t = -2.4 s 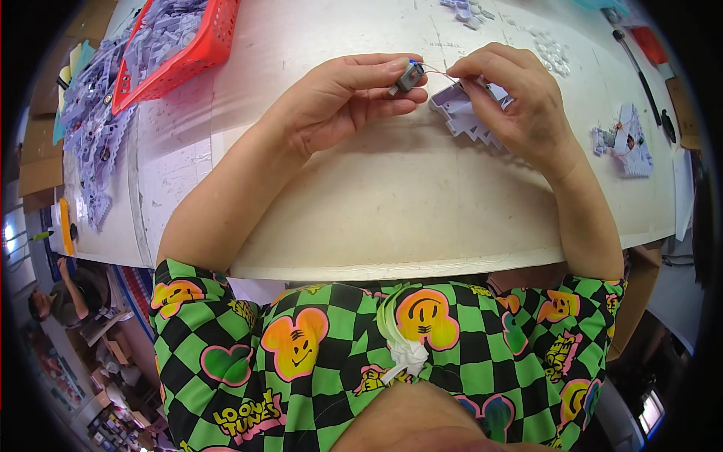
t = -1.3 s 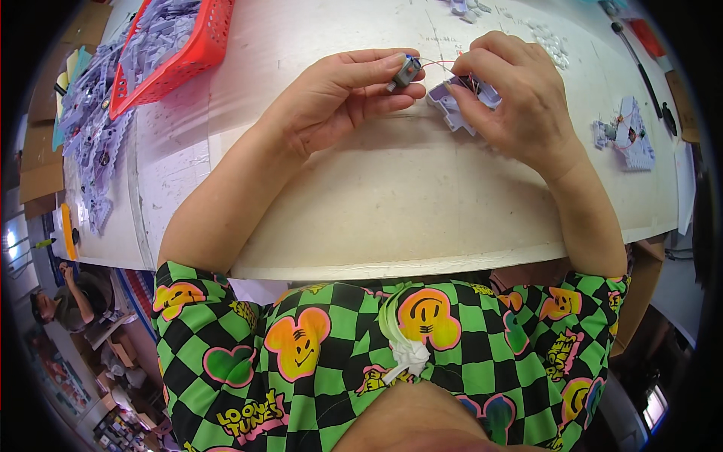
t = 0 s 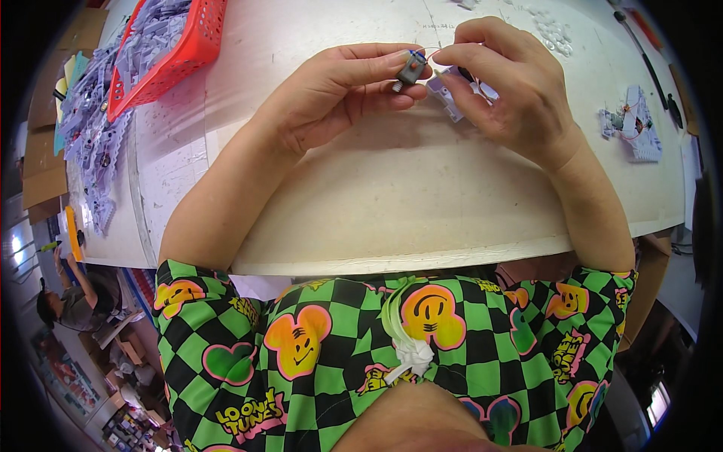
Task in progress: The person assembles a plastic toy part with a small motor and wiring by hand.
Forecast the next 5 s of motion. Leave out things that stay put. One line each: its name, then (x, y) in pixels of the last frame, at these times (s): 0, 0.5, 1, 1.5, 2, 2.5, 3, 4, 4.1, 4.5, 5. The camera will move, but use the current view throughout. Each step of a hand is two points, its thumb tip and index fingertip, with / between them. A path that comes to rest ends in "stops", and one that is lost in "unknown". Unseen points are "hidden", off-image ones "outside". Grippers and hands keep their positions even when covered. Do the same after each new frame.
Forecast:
lavender serrated plastic toy housing: (459, 95) (471, 91) (467, 99) (464, 96) (464, 97) (468, 99) (474, 102) (477, 101) stops
left hand: (398, 61)/(420, 53) (413, 66)/(426, 60) (403, 64)/(420, 59) (407, 67)/(418, 55) (404, 63)/(413, 51) (407, 61)/(414, 49) (413, 62)/(419, 48) (407, 57)/(423, 56) (405, 55)/(420, 56) (410, 62)/(423, 57) (405, 56)/(422, 57)
right hand: (458, 72)/(443, 59) (448, 76)/(445, 62) (458, 67)/(449, 47) (458, 70)/(458, 56) (465, 70)/(457, 60) (477, 65)/(448, 56) (461, 63)/(451, 41) (459, 54)/(441, 46) (456, 60)/(439, 52) (451, 67)/(440, 59) (464, 54)/(448, 42)

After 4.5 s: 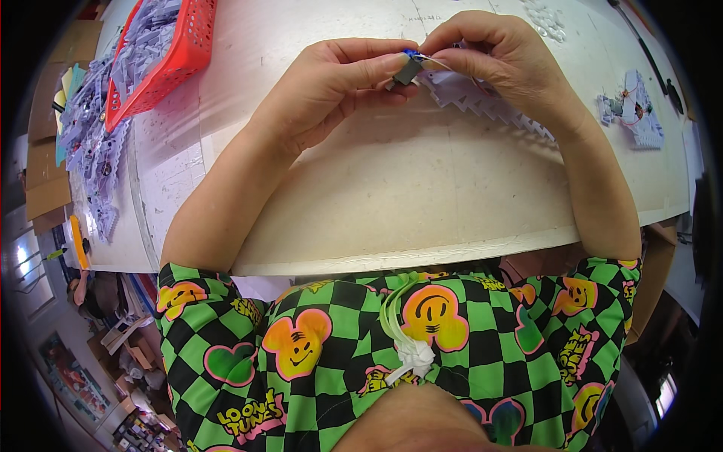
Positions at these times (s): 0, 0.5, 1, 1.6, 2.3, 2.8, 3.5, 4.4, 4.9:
small grey motor with blue cap: (408, 69) (406, 65) (400, 60) (399, 65) hidden hidden (457, 60) (447, 59) (441, 61)
lavender serrated plastic toy housing: (469, 94) (471, 90) (447, 81) (444, 86) (457, 82) (478, 74) (482, 76) (471, 76) (468, 76)
left hand: (396, 56)/(411, 51) (390, 50)/(410, 51) (381, 43)/(404, 48) (381, 50)/(402, 51) (415, 77)/(416, 42) (438, 78)/(432, 28) (443, 72)/(442, 40) (435, 69)/(431, 36) (431, 70)/(428, 35)
right hand: (439, 59)/(428, 51) (451, 44)/(434, 33) (465, 53)/(425, 39) (465, 63)/(423, 48) (448, 79)/(430, 47) (466, 70)/(451, 48) (472, 71)/(465, 49) (463, 70)/(453, 42) (460, 69)/(448, 44)

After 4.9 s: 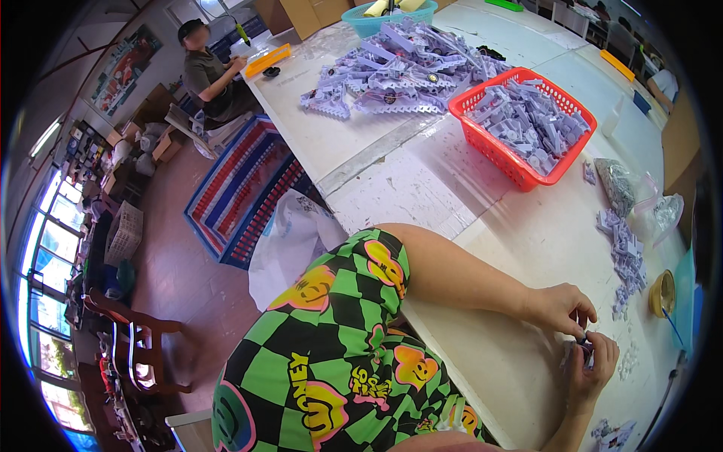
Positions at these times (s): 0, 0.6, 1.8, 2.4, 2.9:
small grey motor with blue cap: (581, 338) (581, 336) (582, 329) (585, 321) (601, 326)
left hand: (575, 338)/(589, 321) (575, 334)/(589, 319) (576, 310)/(588, 304) (571, 297)/(585, 290) (566, 305)/(584, 300)
right hand: (581, 349)/(591, 335) (580, 346)/(590, 334) (580, 341)/(588, 335) (585, 329)/(591, 324) (599, 338)/(605, 333)

